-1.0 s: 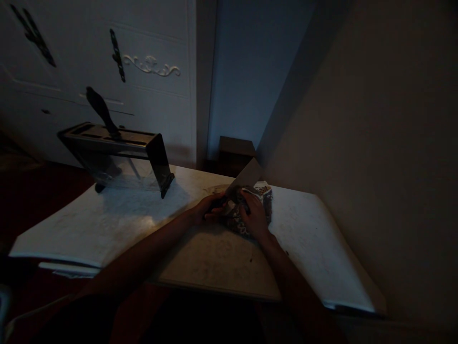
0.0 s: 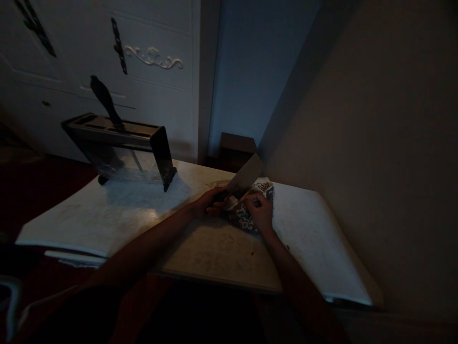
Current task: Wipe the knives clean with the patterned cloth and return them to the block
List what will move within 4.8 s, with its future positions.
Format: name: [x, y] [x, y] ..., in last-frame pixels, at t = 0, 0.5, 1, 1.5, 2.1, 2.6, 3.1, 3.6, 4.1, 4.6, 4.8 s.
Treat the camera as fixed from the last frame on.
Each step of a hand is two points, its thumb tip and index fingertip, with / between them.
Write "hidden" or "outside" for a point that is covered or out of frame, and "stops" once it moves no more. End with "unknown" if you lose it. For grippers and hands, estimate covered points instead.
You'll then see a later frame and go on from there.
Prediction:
cleaver with black handle: [241, 180] [244, 181] [244, 181] [249, 180] [246, 180] [243, 175] [245, 175] [244, 174] [239, 170] [236, 168] [235, 168]
left hand: [227, 186]/[227, 200] [229, 189]/[227, 204] [228, 189]/[228, 202] [231, 200]/[234, 202] [231, 201]/[235, 199] [233, 200]/[233, 190] [230, 200]/[230, 189] [231, 200]/[230, 189] [231, 196]/[229, 188] [229, 191]/[228, 188] [228, 190]/[227, 188]
right hand: [246, 197]/[248, 202] [246, 198]/[247, 194] [251, 193]/[251, 188] [240, 204]/[240, 189] [242, 201]/[243, 190] [243, 200]/[248, 188] [238, 205]/[246, 183] [239, 204]/[245, 183] [240, 204]/[243, 189] [243, 200]/[253, 191] [245, 198]/[251, 199]

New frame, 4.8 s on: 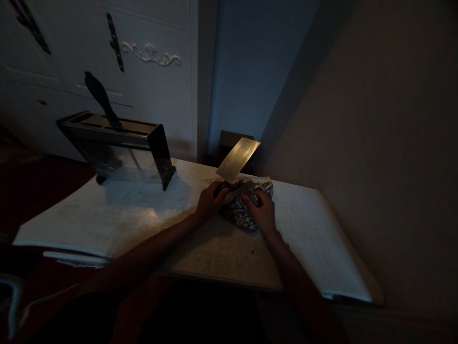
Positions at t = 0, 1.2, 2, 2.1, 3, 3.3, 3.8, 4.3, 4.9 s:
cleaver with black handle: [234, 166] [234, 161] [246, 167] [246, 167] [249, 173] [253, 177] [255, 177] [257, 181] [259, 184]
dark patterned cloth: [246, 205] [239, 213] [235, 213] [234, 213] [225, 207] stops
left hand: [228, 189]/[227, 186] [228, 188]/[227, 184] [236, 195]/[236, 186] [234, 196]/[236, 187] [239, 208]/[238, 189] [238, 207]/[239, 190] [243, 207]/[244, 191] [247, 225]/[248, 207] [242, 218]/[243, 203]
right hand: [244, 197]/[251, 198] [255, 191]/[253, 187] [238, 202]/[239, 189] [239, 202]/[236, 191] [241, 194]/[240, 190] [245, 193]/[244, 190] [250, 190]/[248, 192] [254, 191]/[247, 194] [255, 190]/[247, 194]

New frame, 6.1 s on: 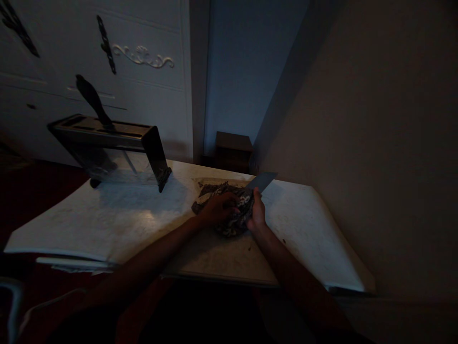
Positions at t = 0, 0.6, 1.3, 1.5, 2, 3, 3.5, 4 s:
cleaver with black handle: [256, 186] [262, 183] [257, 179] [257, 178] [253, 187] [240, 188] [232, 186] [214, 178]
left hand: [238, 212]/[238, 204] [235, 206]/[233, 205] [244, 214]/[233, 204] [241, 212]/[233, 206] [238, 201]/[235, 192] [224, 195]/[225, 189] [208, 187]/[206, 180] [169, 164]/[164, 161]

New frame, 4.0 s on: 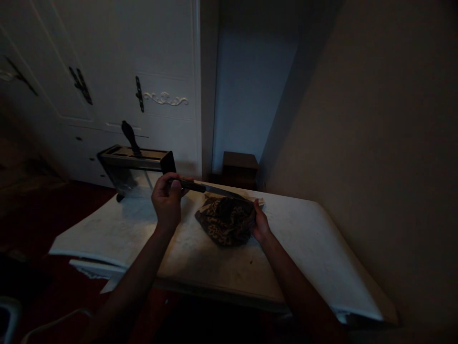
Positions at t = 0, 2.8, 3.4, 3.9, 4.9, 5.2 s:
cleaver with black handle: [216, 191] [123, 122] [136, 134] [144, 150] [152, 171] [153, 173]
left hand: [181, 179]/[177, 178] [103, 49]/[105, 49] [134, 85]/[138, 84] [146, 113]/[149, 110] [155, 137]/[157, 135] [157, 137]/[156, 135]
right hand: [254, 199]/[243, 201] [244, 203]/[241, 201] [244, 206]/[241, 204] unknown

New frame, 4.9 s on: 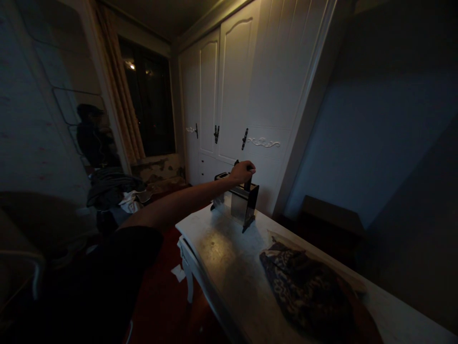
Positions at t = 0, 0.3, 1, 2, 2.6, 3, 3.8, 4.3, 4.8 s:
honing steel with black handle: [237, 164] [237, 164] hidden [236, 183] [235, 180] [237, 170] [242, 122] [293, 173] [330, 217]
left hand: [253, 171]/[254, 170] [254, 171]/[254, 170] [256, 168]/[249, 164] [238, 169]/[236, 166] [238, 164]/[236, 162] [240, 152]/[238, 150] [251, 91]/[250, 88] [307, 131]/[300, 136] [308, 183]/[306, 185]
right hand: [334, 300]/[333, 282] [335, 302]/[335, 282] [334, 301]/[335, 282] [335, 297]/[332, 282] [334, 284]/[330, 277] [334, 289]/[332, 277] [332, 277]/[326, 275] [333, 277]/[327, 273] [334, 276]/[325, 271]

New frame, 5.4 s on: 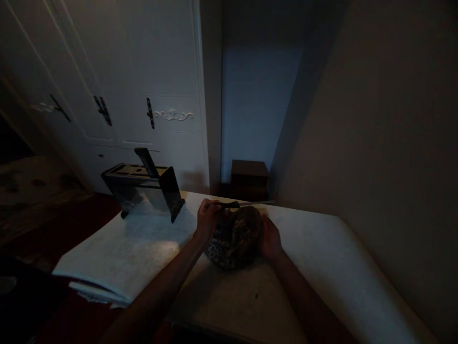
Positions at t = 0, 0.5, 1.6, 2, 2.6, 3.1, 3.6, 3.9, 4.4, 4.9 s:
dark patterned cloth: [233, 238] [235, 236] [232, 234] [234, 235] [239, 229] [245, 229] [246, 229] [250, 229] [250, 228] [254, 228]
honing steel with black handle: [241, 204] [243, 207] [257, 218] [258, 218] [257, 218] [252, 215] [242, 214] [242, 213] [243, 217] [246, 218]
left hand: [220, 205]/[215, 207] [224, 221]/[220, 216] [239, 231]/[239, 226] [236, 221]/[238, 225] [232, 224]/[236, 218] [227, 216]/[225, 209] [216, 203]/[213, 211] [217, 209]/[213, 206] [217, 210]/[214, 215] [225, 223]/[222, 217]
right hand: [260, 214]/[251, 213] [264, 217]/[257, 212] [252, 220]/[253, 217] [254, 219]/[255, 217] [261, 215]/[264, 213] [272, 212]/[276, 210] [278, 211]/[279, 210] [282, 212]/[280, 210] [285, 213]/[284, 211] [289, 212]/[283, 210]

